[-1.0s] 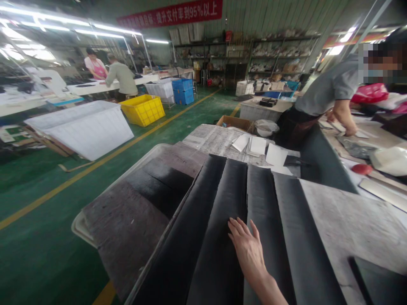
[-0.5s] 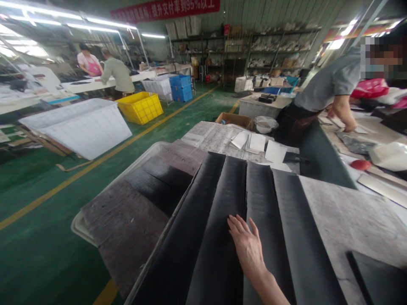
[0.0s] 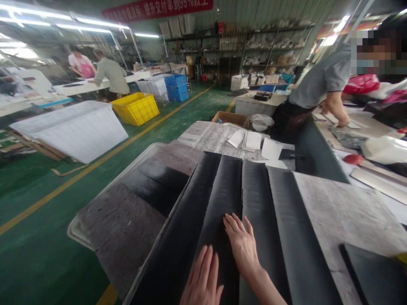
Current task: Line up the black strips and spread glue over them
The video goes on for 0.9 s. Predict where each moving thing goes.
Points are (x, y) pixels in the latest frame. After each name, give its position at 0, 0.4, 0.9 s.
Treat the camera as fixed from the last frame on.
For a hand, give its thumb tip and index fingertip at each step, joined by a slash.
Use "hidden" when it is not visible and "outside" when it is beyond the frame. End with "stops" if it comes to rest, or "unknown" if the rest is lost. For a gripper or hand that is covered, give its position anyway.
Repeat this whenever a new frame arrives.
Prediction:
left hand: (212, 269)/(218, 246) (221, 248)/(223, 226) (222, 250)/(222, 228)

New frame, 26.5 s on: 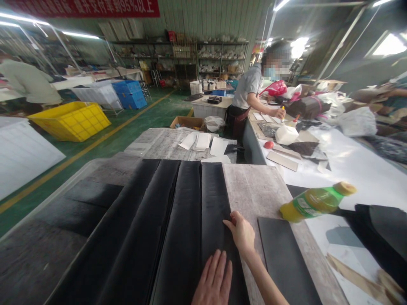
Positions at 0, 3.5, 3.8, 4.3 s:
long black strip: (218, 230) (217, 220) (217, 217) (216, 215)
right hand: (228, 220)/(230, 220) (230, 210)/(220, 205) (231, 208)/(221, 205) (224, 203)/(221, 202)

